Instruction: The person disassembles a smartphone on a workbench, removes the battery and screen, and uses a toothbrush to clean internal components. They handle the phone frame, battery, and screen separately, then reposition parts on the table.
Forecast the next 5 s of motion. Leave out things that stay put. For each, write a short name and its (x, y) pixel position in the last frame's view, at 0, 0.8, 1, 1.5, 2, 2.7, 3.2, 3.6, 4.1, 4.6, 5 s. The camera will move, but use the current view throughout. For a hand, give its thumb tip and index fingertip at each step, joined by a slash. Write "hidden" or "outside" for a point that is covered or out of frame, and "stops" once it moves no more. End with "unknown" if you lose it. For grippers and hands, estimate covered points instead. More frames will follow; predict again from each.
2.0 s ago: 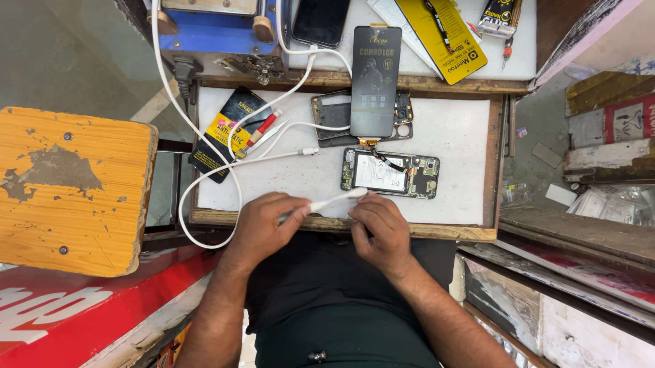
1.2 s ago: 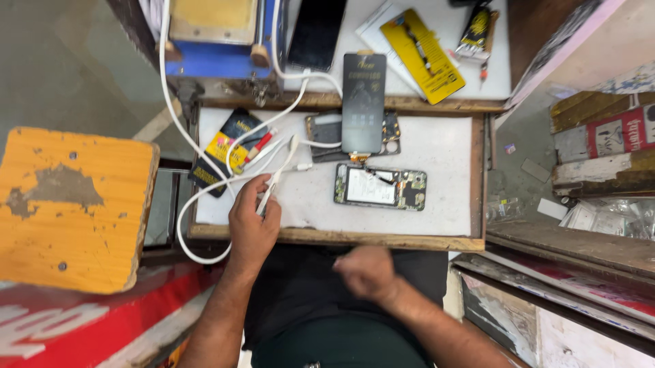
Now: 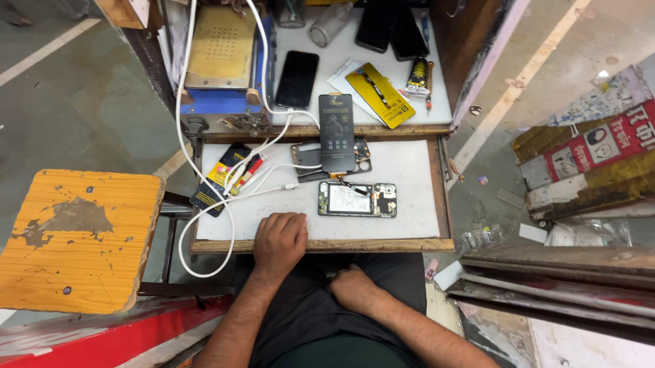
white charging cable: (226, 201) (226, 201) (247, 205) (250, 199) (250, 195) (257, 192) (252, 200) (253, 202) (256, 205) (252, 211) (250, 213)
left hand: (303, 223)/(303, 215) (300, 202)/(297, 183) (301, 201)/(305, 188) (308, 210)/(317, 201) (311, 224)/(320, 215) (315, 226)/(321, 217) (314, 226)/(322, 215) (324, 228)/(324, 216) (327, 227)/(327, 218) (329, 231)/(329, 220) (326, 228)/(326, 216)
right hand: (331, 292)/(329, 294) (383, 244)/(393, 222) (391, 267)/(397, 248) (410, 226)/(417, 198) (403, 244)/(405, 222) (399, 251)/(389, 230) (392, 257)/(387, 230) (390, 260)/(387, 231) (390, 257)/(392, 230) (389, 254)/(395, 233) (391, 210)/(401, 196)

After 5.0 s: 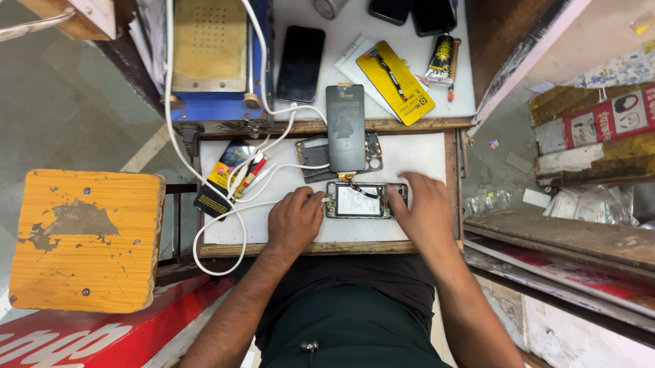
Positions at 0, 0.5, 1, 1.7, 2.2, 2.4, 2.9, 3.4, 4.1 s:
left hand: (321, 206)/(321, 194) (319, 209)/(321, 195) (321, 212)/(321, 198) (321, 220)/(317, 216) (329, 213)/(320, 216) (331, 211)/(321, 215) (330, 216)/(321, 219) (329, 220)/(320, 223) (325, 229)/(319, 228)
right hand: (390, 191)/(402, 175) (344, 150)/(368, 151) (449, 180)/(450, 173) (392, 210)/(406, 181) (369, 213)/(376, 189) (363, 219)/(372, 199) (360, 221)/(366, 197) (428, 190)/(411, 182) (442, 192)/(419, 184)

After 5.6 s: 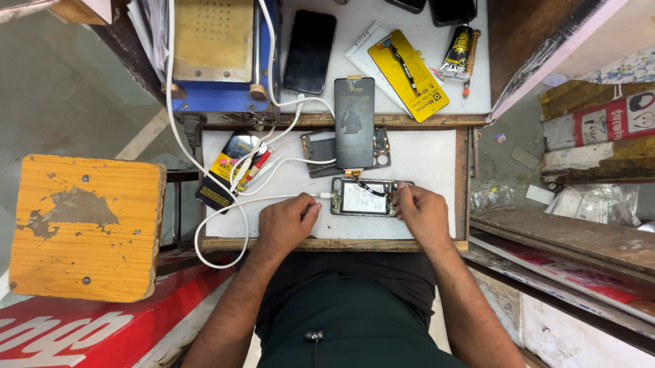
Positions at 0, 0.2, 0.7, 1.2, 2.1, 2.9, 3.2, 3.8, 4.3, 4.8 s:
left hand: (319, 207)/(312, 204) (318, 206)/(312, 190) (313, 196)/(312, 186) (313, 198)/(313, 185) (326, 191)/(324, 179) (325, 196)/(325, 184) (326, 198)/(325, 186) (325, 201)/(323, 189) (317, 198)/(315, 185) (310, 192)/(308, 180)
right hand: (401, 187)/(396, 205) (431, 187)/(428, 188) (394, 213)/(411, 171) (436, 177)/(416, 157) (423, 172)/(406, 155) (432, 176)/(425, 164) (428, 199)/(423, 186) (418, 212)/(414, 188) (400, 219)/(400, 186) (427, 204)/(419, 179)

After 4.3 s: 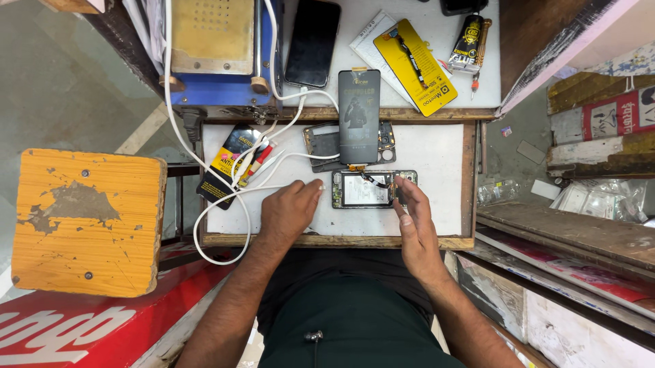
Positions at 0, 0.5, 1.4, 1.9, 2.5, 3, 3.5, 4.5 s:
black replacement screen with flex cable: (358, 117) (358, 117) (365, 118) (365, 122) (361, 131) stops
left hand: (320, 193)/(318, 180) (313, 186)/(311, 175) (300, 180)/(299, 166) stops
right hand: (405, 215)/(405, 181) (433, 200)/(425, 174) (393, 190)/(395, 183) (394, 184)/(395, 180) (406, 196)/(409, 190) (400, 206)/(402, 193) (405, 196)/(403, 187) (442, 94)/(452, 85)

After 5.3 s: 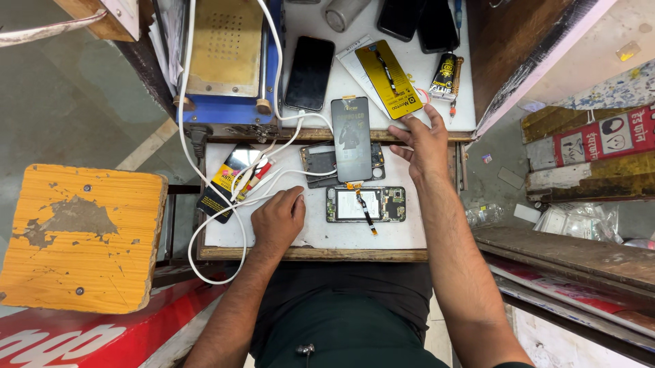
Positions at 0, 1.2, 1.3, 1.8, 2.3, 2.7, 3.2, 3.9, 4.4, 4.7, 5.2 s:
yellow card with flex strip and white paper: (389, 80) (337, 80) (333, 78) (311, 78) (308, 74) stops
left hand: (301, 199)/(300, 189) (301, 198)/(300, 189) (301, 198)/(300, 189) (300, 199)/(299, 188) (298, 199)/(299, 189) (300, 197)/(300, 185) (298, 203)/(295, 191) (317, 211)/(317, 202) (316, 211)/(317, 203) (318, 209)/(318, 200) (344, 218)/(362, 206)
right hand: (406, 110)/(426, 102) (325, 105)/(321, 103) (322, 106)/(322, 97) (319, 111)/(334, 80) (326, 95)/(338, 74) (422, 100)/(424, 73) (414, 180)/(412, 173) (400, 226)/(399, 211) (396, 227)/(397, 213) (394, 230)/(397, 213) (398, 222)/(401, 208)

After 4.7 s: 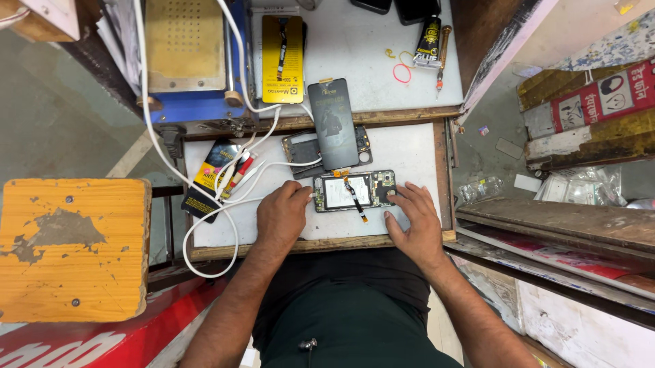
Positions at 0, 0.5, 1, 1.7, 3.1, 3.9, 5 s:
left hand: (310, 199)/(309, 191) (336, 206)/(354, 193) (359, 194)/(358, 185) (360, 188)/(356, 189) (360, 194)/(358, 184) stops
right hand: (389, 214)/(390, 197) (392, 206)/(394, 191) (389, 204)/(388, 189) (378, 204)/(375, 186) stops

